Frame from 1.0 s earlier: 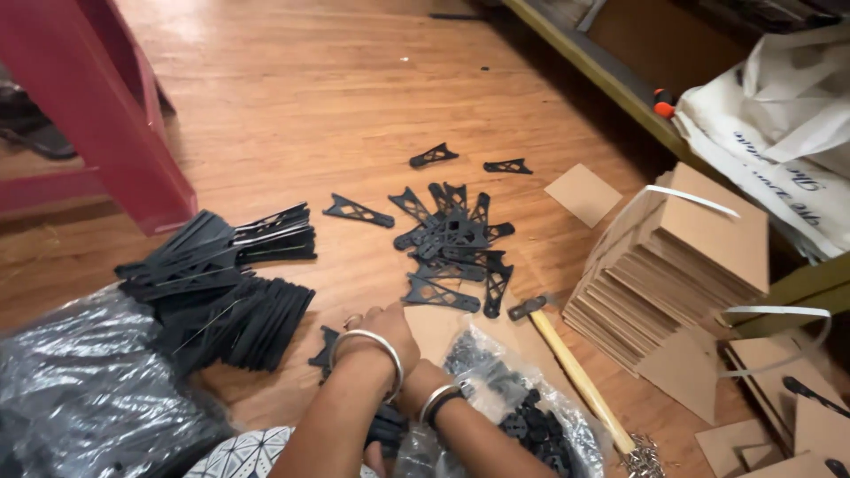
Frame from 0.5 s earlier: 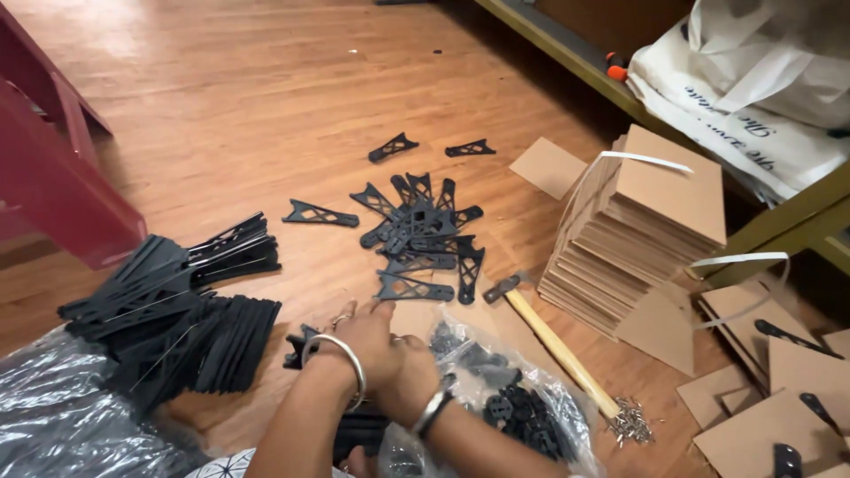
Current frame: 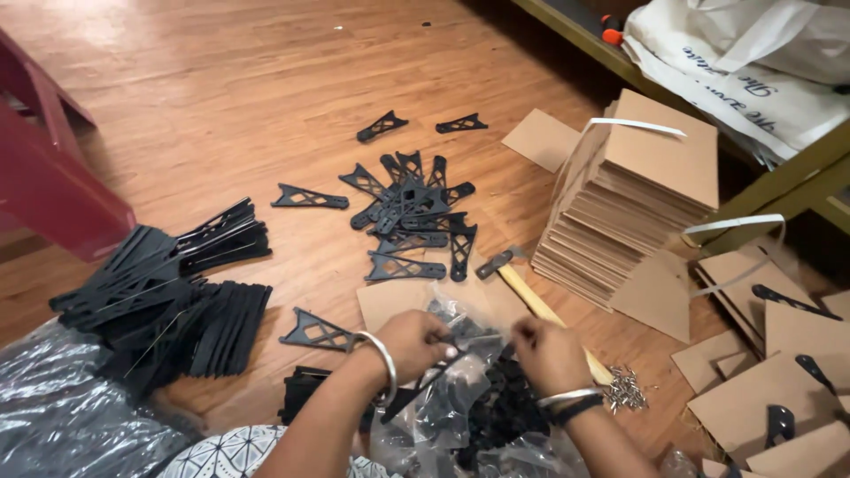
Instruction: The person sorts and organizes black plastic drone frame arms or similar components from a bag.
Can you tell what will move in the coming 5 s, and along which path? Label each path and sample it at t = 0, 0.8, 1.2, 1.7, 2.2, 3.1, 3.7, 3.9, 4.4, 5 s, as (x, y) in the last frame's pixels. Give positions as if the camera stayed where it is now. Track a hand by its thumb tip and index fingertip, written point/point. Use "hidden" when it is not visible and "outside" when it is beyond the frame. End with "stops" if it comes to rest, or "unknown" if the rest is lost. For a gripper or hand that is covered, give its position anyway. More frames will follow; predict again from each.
black plastic truss arm: (414, 385) (480, 376) (481, 384) (480, 381) (475, 390) (482, 385) (459, 383) (462, 389) (478, 379) (494, 368)
black plastic truss arm: (320, 333) (320, 333) (320, 333) (320, 333) (320, 333) (320, 333) (320, 333) (320, 333) (284, 313) (418, 340)
small black plastic connector: hidden (536, 345) (506, 348) (499, 344) (482, 348) (488, 345) (465, 347) (472, 349) (478, 346) (484, 343)
left hand: (450, 354)/(446, 349) (491, 373)/(500, 347) (484, 370)/(487, 357) (483, 362)/(489, 359) (487, 374)/(486, 366) (486, 362)/(483, 363) (474, 353)/(451, 352) (416, 315)/(410, 315) (341, 320)/(334, 295) (430, 326)/(418, 315)
right hand: (501, 343)/(501, 335) (547, 352)/(540, 331) (515, 350)/(505, 337) (511, 348)/(502, 336) (500, 360)/(488, 350) (500, 354)/(494, 357) (468, 365)/(468, 364) (467, 360)/(474, 369) (473, 350)/(473, 344) (495, 353)/(503, 336)

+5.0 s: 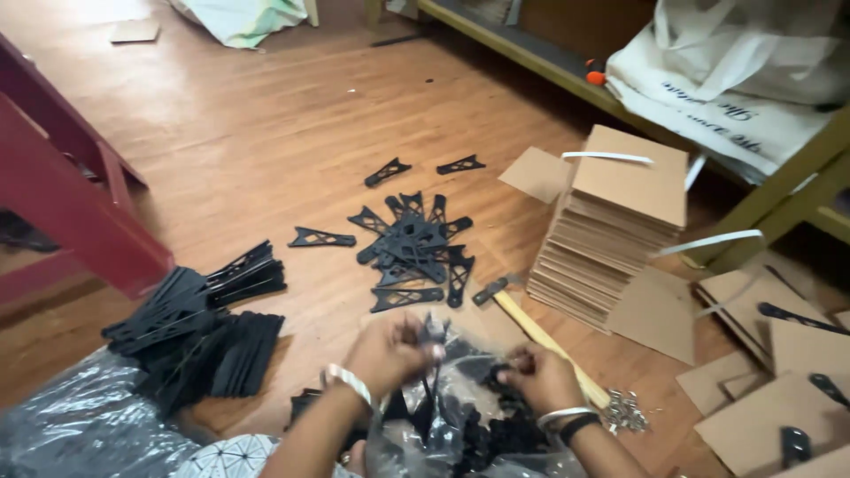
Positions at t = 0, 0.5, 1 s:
black plastic truss arm: (505, 398) (478, 419) (472, 421)
black plastic truss arm: (430, 372) (461, 409) (444, 434)
small black plastic connector: (494, 373) (485, 384) (476, 382)
left hand: (435, 356)/(423, 346) (486, 419)/(486, 393) (469, 387)/(469, 389)
right hand: (504, 383)/(512, 366) (499, 383)/(491, 367) (484, 385)/(477, 373)

